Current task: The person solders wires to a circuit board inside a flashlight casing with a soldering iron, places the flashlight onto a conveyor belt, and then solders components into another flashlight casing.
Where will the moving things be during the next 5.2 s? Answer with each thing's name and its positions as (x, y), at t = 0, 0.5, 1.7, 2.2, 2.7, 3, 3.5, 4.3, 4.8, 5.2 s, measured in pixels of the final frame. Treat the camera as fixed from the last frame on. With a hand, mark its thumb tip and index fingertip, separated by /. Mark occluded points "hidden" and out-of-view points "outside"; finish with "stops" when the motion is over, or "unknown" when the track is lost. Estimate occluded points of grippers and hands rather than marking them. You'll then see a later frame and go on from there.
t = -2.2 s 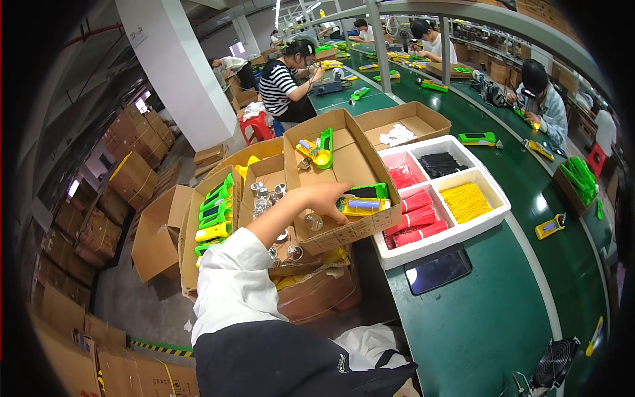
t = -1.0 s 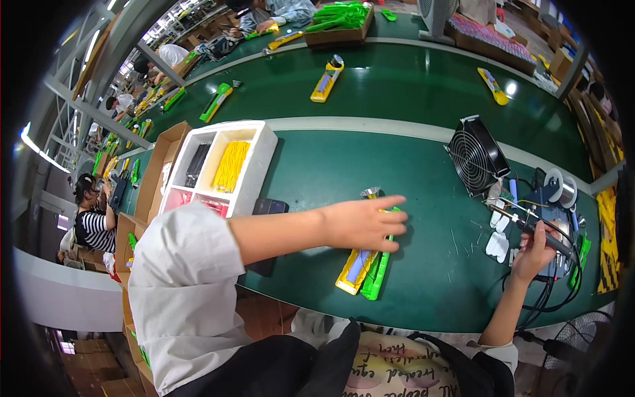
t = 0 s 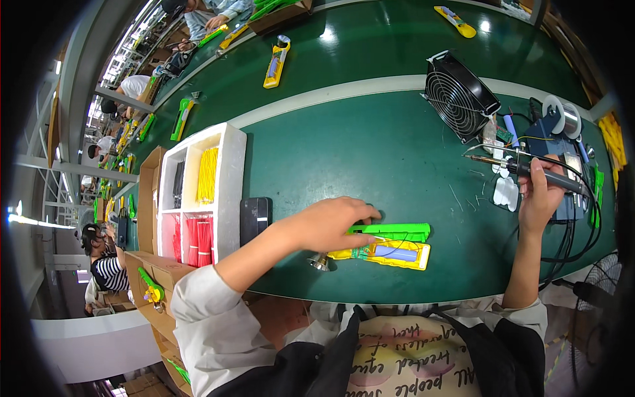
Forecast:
green flashlight casing half: (385, 232) (384, 234) (386, 262) (390, 281) (390, 276) (392, 278) (378, 224) (389, 237) (386, 235) (384, 234)
left hand: (372, 236)/(377, 214) (371, 239)/(370, 228) (370, 269)/(372, 229) (366, 287)/(383, 262) (357, 286)/(368, 285) (355, 287)/(355, 275) (343, 215)/(346, 216) (353, 235)/(358, 226) (342, 236)/(346, 224) (374, 294)/(380, 284)

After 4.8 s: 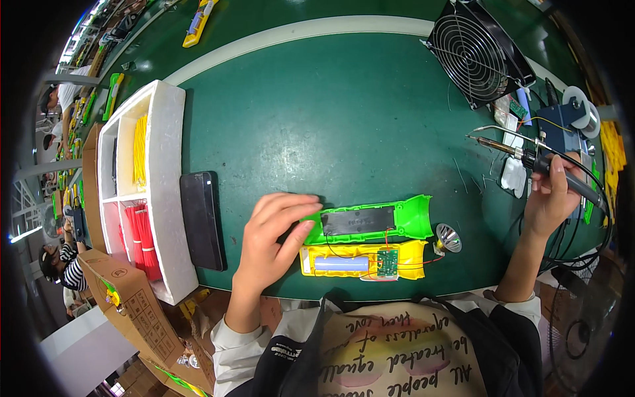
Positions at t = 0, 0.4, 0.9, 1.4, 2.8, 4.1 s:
soldering iron: (544, 165) (541, 168) (538, 199) (500, 242) (469, 265) (497, 233)
left hand: (308, 222)/(313, 207) (353, 293)/(361, 286) (369, 282)/(378, 272) (367, 276)/(371, 270) (362, 281)/(367, 277) (373, 276)/(373, 273)
right hand: (558, 158)/(556, 158) (558, 159)/(556, 159) (559, 193)/(557, 190) (513, 235)/(522, 226) (473, 267)/(487, 251) (507, 234)/(517, 222)

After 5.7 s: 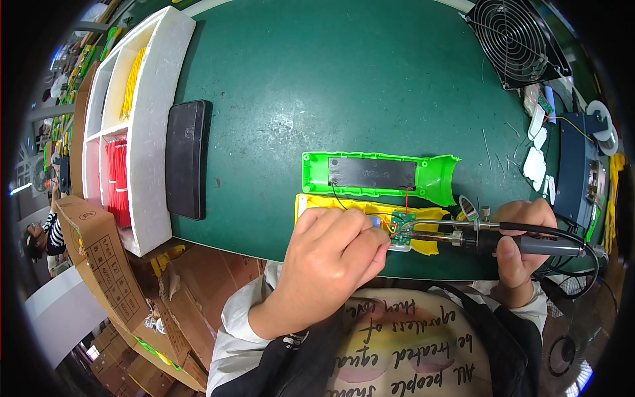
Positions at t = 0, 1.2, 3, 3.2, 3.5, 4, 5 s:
soldering iron: (495, 242) (540, 213) (496, 242) (496, 243) (502, 242) (511, 235) (497, 241)
right hand: (499, 242)/(517, 230) (560, 206)/(561, 207) (492, 244)/(508, 229) (493, 244)/(509, 228) (501, 241)/(516, 228) (514, 235)/(529, 224) (495, 243)/(511, 226)

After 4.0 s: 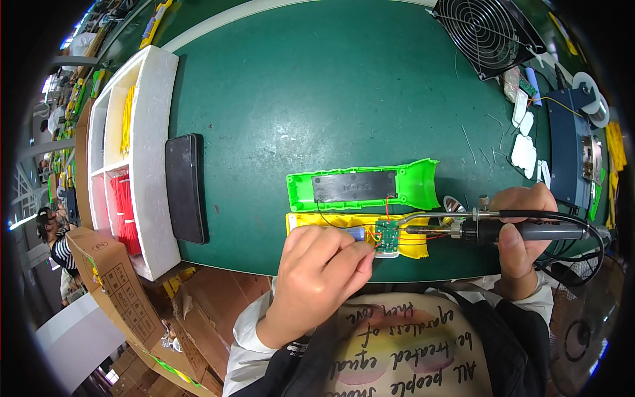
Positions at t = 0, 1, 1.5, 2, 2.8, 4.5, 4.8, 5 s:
soldering iron: (498, 231) (483, 239) (483, 240) (485, 239) (498, 233) (482, 242) (483, 242) (488, 241)
right hand: (500, 230)/(516, 217) (480, 241)/(497, 222) (481, 241)/(497, 221) (484, 240)/(500, 222) (498, 233)/(514, 219) (481, 242)/(498, 224) (482, 242)/(498, 223) (485, 243)/(502, 226)

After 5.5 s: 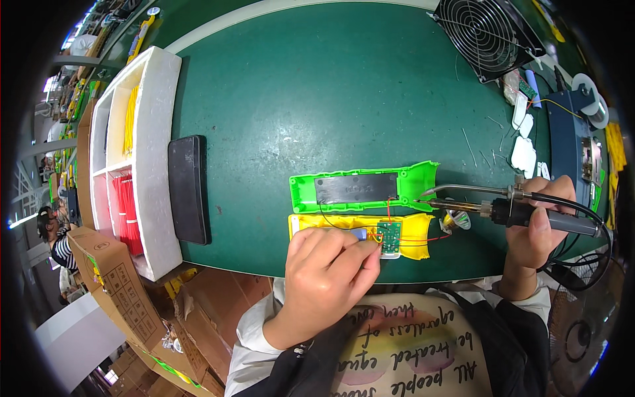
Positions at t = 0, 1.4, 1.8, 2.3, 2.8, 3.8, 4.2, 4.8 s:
soldering iron: (515, 214) (513, 210) (512, 209) (507, 209) (506, 206) (507, 193) (515, 188) (513, 196)
left hand: (367, 251)/(368, 248) (368, 251)/(368, 249) (367, 251)/(367, 249) (366, 250)/(365, 247) (366, 249)/(365, 247) (364, 254)/(352, 229) (367, 249)/(352, 217) (365, 253)/(357, 233)
right hand: (536, 213)/(541, 201) (532, 209)/(536, 197) (531, 208)/(537, 196) (525, 208)/(533, 196) (525, 202)/(533, 195) (521, 184)/(527, 182) (531, 177)/(532, 177) (530, 188)/(533, 187)

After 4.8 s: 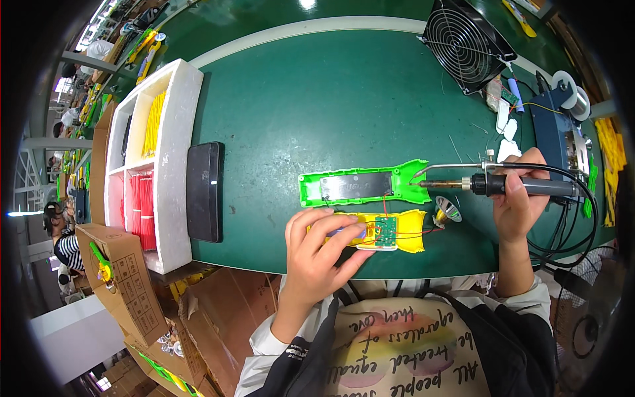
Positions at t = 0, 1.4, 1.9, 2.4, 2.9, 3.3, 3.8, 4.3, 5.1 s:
soldering iron: (496, 185) (484, 206) (482, 207) (469, 222) (466, 224) (495, 204) (515, 160) (512, 153) (512, 148)
left hand: (366, 250)/(359, 229) (365, 241)/(369, 232) (363, 250)/(364, 240) (362, 249)/(362, 243) (363, 250)/(363, 244) (357, 249)/(355, 238) (341, 189)/(339, 165) (343, 177)/(343, 168) (324, 186)/(344, 161)
right hand: (510, 174)/(514, 175) (486, 203)/(497, 194) (487, 203)/(496, 193) (467, 224)/(480, 211) (462, 226)/(475, 212) (502, 199)/(512, 189) (530, 149)/(529, 152) (523, 141)/(522, 143) (522, 135)/(524, 139)

